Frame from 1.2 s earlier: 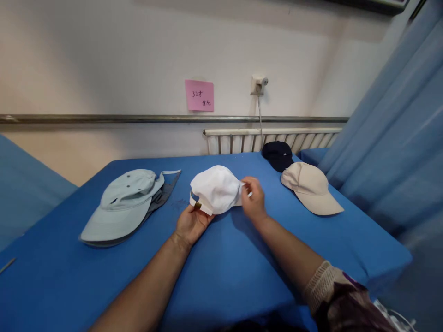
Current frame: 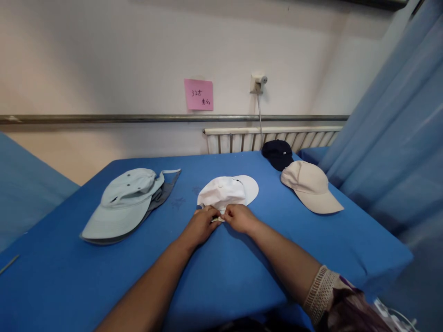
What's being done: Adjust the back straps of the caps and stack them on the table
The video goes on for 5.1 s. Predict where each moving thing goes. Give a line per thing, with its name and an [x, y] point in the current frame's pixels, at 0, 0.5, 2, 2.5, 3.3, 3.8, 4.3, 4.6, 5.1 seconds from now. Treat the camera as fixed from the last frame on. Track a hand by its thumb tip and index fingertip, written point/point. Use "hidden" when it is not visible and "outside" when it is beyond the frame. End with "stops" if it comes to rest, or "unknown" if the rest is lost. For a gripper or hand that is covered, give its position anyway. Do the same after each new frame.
white cap with CK logo: [226, 191] [226, 191] [211, 187] [188, 222] [224, 183] [117, 196] [120, 193] stops
left hand: [220, 221]/[222, 218] [217, 218]/[220, 211] [196, 197]/[210, 193] unknown
right hand: [221, 217]/[227, 220] [226, 202]/[231, 210] [226, 210]/[220, 202] [213, 209]/[206, 216] [247, 187]/[247, 182] [235, 196]/[236, 193] [242, 194]/[244, 188] [312, 191]/[329, 186] [317, 198]/[321, 195]

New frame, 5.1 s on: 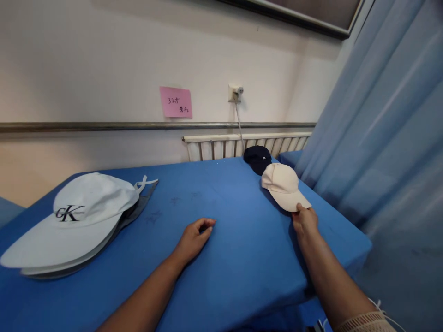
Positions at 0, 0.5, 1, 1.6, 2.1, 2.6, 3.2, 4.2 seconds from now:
beige cap: [284, 185] [204, 209] [208, 205] [203, 200] [205, 199] [206, 199] [204, 199] [200, 200]
left hand: [215, 228]/[215, 224] [174, 211]/[188, 202] [184, 217]/[191, 207] [173, 218]/[176, 209] [204, 230]/[208, 224] [200, 226]/[205, 222] [195, 219]/[196, 221] [191, 229]/[196, 222]
right hand: [295, 202]/[299, 198] [235, 187]/[238, 186] [195, 246]/[180, 243] [204, 221]/[197, 219] [208, 228]/[199, 218] [207, 229]/[199, 220] [203, 227]/[198, 218] [198, 233]/[196, 220]

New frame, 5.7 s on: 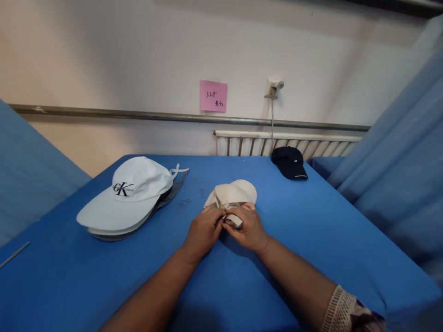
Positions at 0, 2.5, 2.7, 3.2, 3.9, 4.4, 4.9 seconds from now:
beige cap: [231, 196] [221, 219] [238, 196] [127, 176] [126, 184] stops
dark navy cap: [289, 162] [289, 162] [289, 162] [289, 162] [289, 162] [289, 160] [264, 166]
right hand: [224, 225]/[225, 215] [244, 202]/[242, 195] [259, 192]/[259, 186] [244, 204]/[243, 203] [274, 185]/[278, 181] [293, 171]/[297, 173] [285, 186]/[291, 185]

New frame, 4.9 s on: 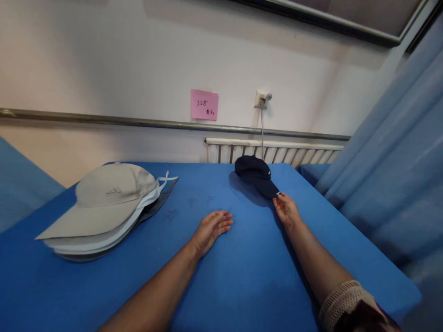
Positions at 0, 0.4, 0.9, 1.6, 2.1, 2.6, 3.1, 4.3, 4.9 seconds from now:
dark navy cap: [255, 175] [228, 200] [232, 204] [241, 205] [243, 206] [243, 204] [243, 205] stops
left hand: [225, 212]/[227, 214] [196, 209]/[197, 204] [209, 215]/[211, 213] [227, 233]/[229, 223] [219, 226]/[220, 216] [231, 233]/[229, 223] [229, 230]/[225, 222] [223, 231]/[224, 229] [239, 257]/[243, 252]
right hand: [277, 195]/[282, 193] [265, 203]/[270, 201] [220, 233]/[215, 217] [232, 228]/[225, 217] [235, 226]/[227, 218] [235, 229]/[227, 216] [238, 224]/[231, 220] [229, 235]/[227, 226] [228, 242]/[228, 224]

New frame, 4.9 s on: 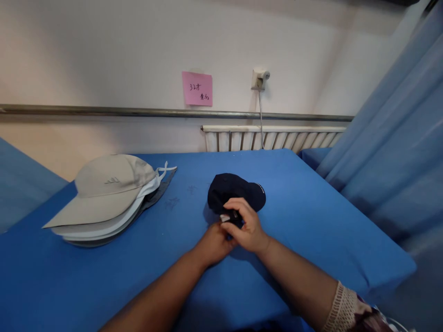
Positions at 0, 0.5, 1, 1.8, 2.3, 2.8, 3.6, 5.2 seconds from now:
dark navy cap: [235, 191] [203, 198] [214, 196] [105, 156] [101, 171] [96, 187] stops
left hand: [237, 239]/[241, 234] [181, 193]/[191, 186] [185, 193]/[208, 195] [69, 187]/[71, 182] unknown
right hand: [225, 225]/[224, 209] [238, 197]/[236, 193] [239, 198]/[237, 197] [231, 206]/[231, 209] [231, 206]/[231, 209] [228, 208]/[230, 211] [301, 159]/[270, 187] [231, 201]/[232, 209]

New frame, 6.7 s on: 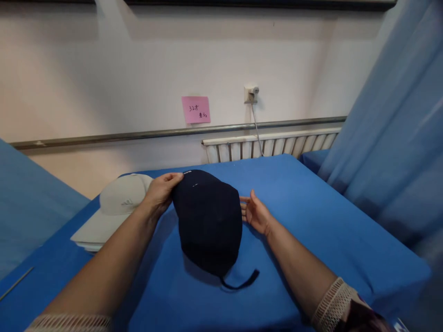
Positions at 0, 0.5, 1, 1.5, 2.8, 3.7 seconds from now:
dark navy cap: [208, 219] [227, 205] [224, 209] [215, 211] [213, 206] [211, 208]
left hand: [185, 176]/[182, 179] [204, 185]/[200, 181] [208, 214]/[206, 214] [195, 210]/[195, 208] [208, 224]/[212, 218] [212, 231]/[219, 225]
right hand: [250, 190]/[238, 199] [244, 197]/[246, 193] [235, 211]/[236, 208] [237, 213]/[234, 212] [228, 223]/[230, 224] [223, 230]/[226, 230]

